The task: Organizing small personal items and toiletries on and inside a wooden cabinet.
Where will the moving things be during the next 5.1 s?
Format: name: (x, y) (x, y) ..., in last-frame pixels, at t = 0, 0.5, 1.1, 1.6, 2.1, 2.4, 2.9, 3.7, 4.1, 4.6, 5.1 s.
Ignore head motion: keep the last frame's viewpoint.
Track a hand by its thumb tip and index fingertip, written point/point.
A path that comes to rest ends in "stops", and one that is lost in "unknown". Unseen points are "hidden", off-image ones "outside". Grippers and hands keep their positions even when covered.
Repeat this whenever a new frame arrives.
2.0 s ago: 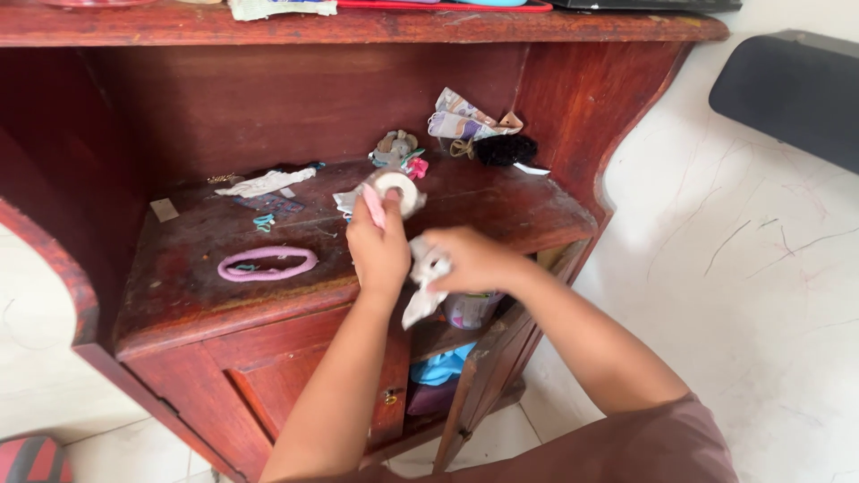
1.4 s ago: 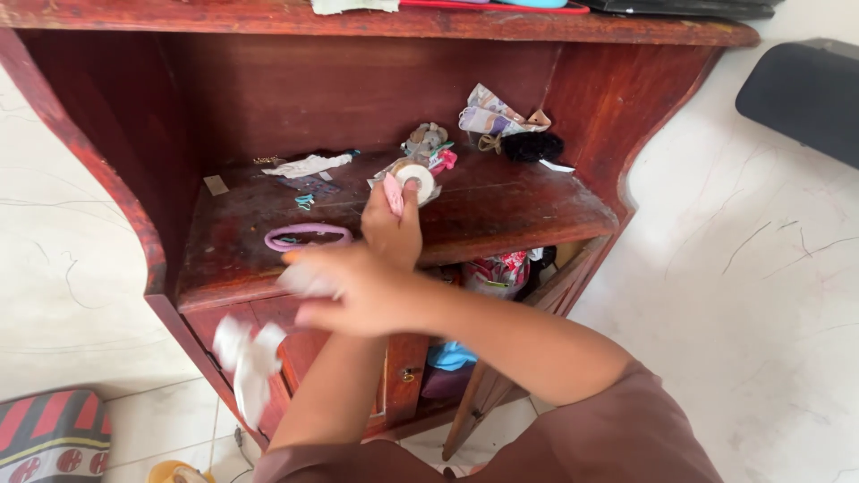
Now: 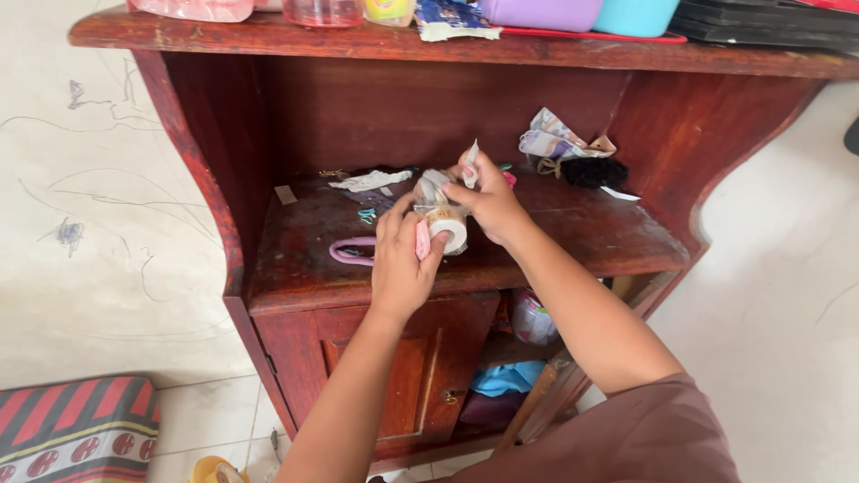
small pink packet: (421, 239) (385, 226) (391, 226) (383, 226) (386, 222) (395, 223) (391, 202) (380, 221) (382, 218) (384, 219) (396, 216)
white roll with beige scrunchie: (447, 233) (414, 222) (418, 221) (409, 216) (407, 210) (409, 204) hidden hidden hidden hidden hidden
gray scrunchie: (434, 186) (461, 201) (438, 202) (414, 192) (411, 189) hidden hidden hidden hidden hidden hidden
black ruffled scrunchie: (593, 172) (593, 172) (593, 172) (593, 172) (589, 127) (557, 122) (450, 187) (436, 209) (436, 205) (438, 211) (446, 208)
hot pink hair bow: (509, 177) (509, 177) (509, 177) (509, 177) (509, 177) (509, 177) (509, 177) (509, 177) (519, 165) (529, 152) (556, 168)
patterned pastel wrapper: (557, 138) (557, 138) (557, 138) (547, 129) (553, 134) (591, 149) stops
small white printed wrapper: (471, 162) (499, 160) (454, 183) (528, 155) (587, 132) (568, 130) (437, 227) (521, 132) (502, 158) (550, 134) (559, 151)
left hand: (445, 232)/(426, 213) (412, 221)/(409, 218) (421, 222)/(401, 206) (414, 220)/(395, 196) (413, 218)/(383, 193) (413, 217)/(387, 184) (409, 204)/(399, 180) (418, 228)/(385, 190) (420, 225)/(382, 187) (423, 226)/(382, 189) (429, 228)/(382, 192)
right hand: (445, 189)/(463, 174) (479, 184)/(493, 166) (431, 223)/(432, 188) (538, 157)/(565, 148) (574, 155)/(594, 130) (557, 137)/(580, 112) (437, 235)/(441, 216) (499, 152)/(505, 129) (516, 187)/(510, 161) (535, 159)/(541, 128) (554, 164)/(573, 137)

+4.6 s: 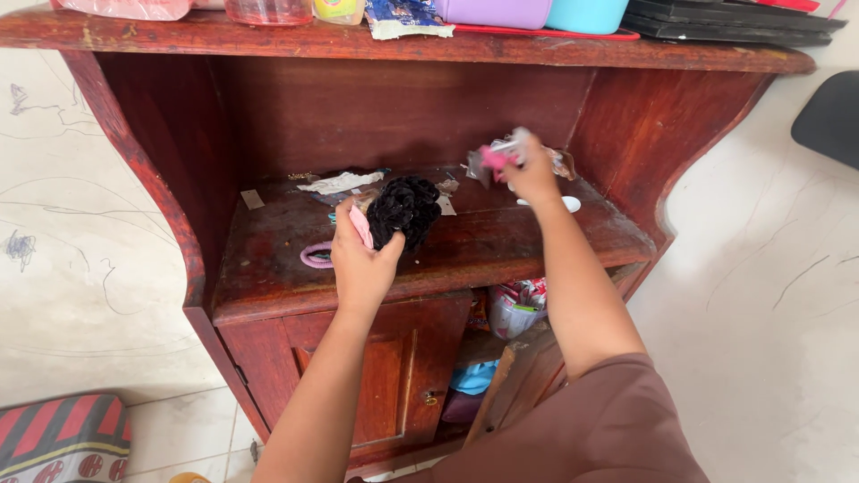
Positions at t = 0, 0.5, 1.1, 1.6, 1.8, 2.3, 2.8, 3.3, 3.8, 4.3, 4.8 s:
small pink packet: (360, 225) (371, 222) (369, 224) (342, 248) (358, 261) (380, 254) (391, 251) (416, 231) (439, 177) (426, 172) (431, 177)
white roll with beige scrunchie: hidden hidden hidden (343, 214) (347, 231) (366, 229) (383, 227) hidden hidden hidden hidden
black ruffled scrunchie: (404, 211) (411, 209) (411, 203) (383, 217) (386, 244) (411, 245) (425, 234) (454, 212) (484, 165) (474, 158) (482, 129)
hot pink hair bow: (495, 160) (523, 174) (499, 179) (466, 186) (427, 230) (519, 171) (542, 165) hidden hidden hidden hidden
lilac hair band: (318, 255) (318, 255) (318, 255) hidden hidden hidden hidden hidden (459, 215) (455, 212) (477, 207)
gold claw hair clip: (512, 162) (512, 162) (485, 167) (463, 172) (425, 214) hidden hidden hidden hidden hidden hidden
patterned pastel wrapper: (531, 150) (531, 150) (506, 146) (530, 172) (530, 172) (530, 172) (530, 172) (498, 154) hidden hidden hidden
small white printed wrapper: (517, 144) (527, 160) (508, 171) (488, 178) (452, 226) (542, 162) (566, 150) (509, 162) (536, 157) (536, 153) (535, 148)
left hand: (397, 231)/(357, 197) (403, 233)/(357, 200) (403, 232)/(357, 200) (374, 243)/(327, 208) (374, 265)/(334, 222) (391, 267)/(360, 222) (400, 264)/(373, 218) (426, 246)/(401, 201) (456, 195)/(429, 153) (448, 189)/(419, 153) (461, 189)/(437, 150)
right hand: (504, 167)/(508, 138) (523, 171)/(539, 146) (517, 180)/(521, 150) (459, 184)/(485, 160) (426, 227)/(443, 203) (516, 166)/(542, 151) (546, 154)/(583, 141) (500, 182)/(519, 155) (544, 162)/(552, 148) (540, 177)/(538, 173) (532, 155)/(535, 141)

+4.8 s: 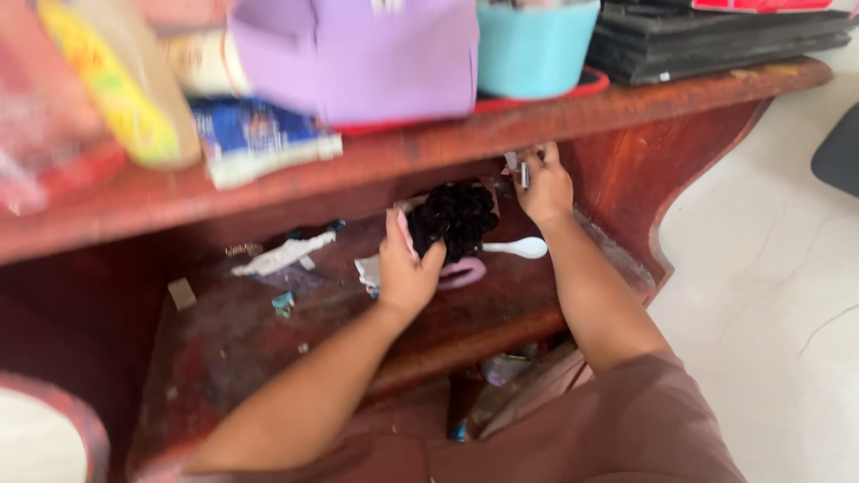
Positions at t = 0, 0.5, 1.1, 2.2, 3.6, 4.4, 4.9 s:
small pink packet: (405, 233) (360, 212) (208, 138) hidden hidden hidden hidden
black ruffled scrunchie: (454, 220) (429, 191) (351, 101) hidden hidden hidden hidden
lilac hair band: (459, 274) (459, 244) hidden hidden hidden hidden hidden
small white printed wrapper: (519, 169) (553, 132) outside hidden hidden hidden hidden
left hand: (440, 243)/(409, 201) (425, 233)/(424, 210) (331, 139)/(288, 67) unknown
right hand: (516, 177)/(519, 162) (537, 125)/(544, 126) outside unknown

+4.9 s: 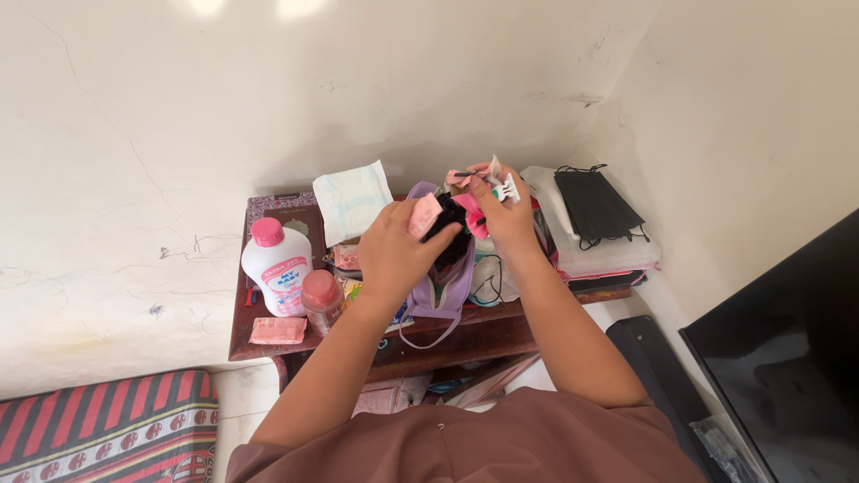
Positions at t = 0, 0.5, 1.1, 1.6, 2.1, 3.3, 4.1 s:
small pink packet: (424, 215) (432, 223) (427, 224) (334, 216) (323, 223) (393, 216) (379, 200)
black ruffled scrunchie: (450, 228) (452, 219) (459, 222) (390, 189) (381, 197) (435, 229) (436, 243)
hot pink hair bow: (472, 215) (504, 192) (507, 207) (466, 193) (442, 220) (474, 197) (469, 203)
pale pink bow hair clip: (463, 177) (500, 152) (498, 170) (459, 156) hidden (459, 162) (458, 166)
small white printed wrapper: (506, 186) (540, 164) (538, 176) (497, 165) (450, 189) (502, 169) (503, 178)
left hand: (456, 227)/(422, 208) (440, 234)/(426, 219) (442, 228)/(425, 217) (357, 202)/(360, 196) (347, 207)/(353, 198) (407, 226)/(397, 225) (414, 202)/(400, 197)
right hand: (477, 177)/(476, 170) (508, 155)/(507, 149) (507, 175)/(504, 168) (467, 156)/(467, 149) (429, 199)/(427, 186) (464, 172)/(463, 161) (470, 174)/(466, 161)

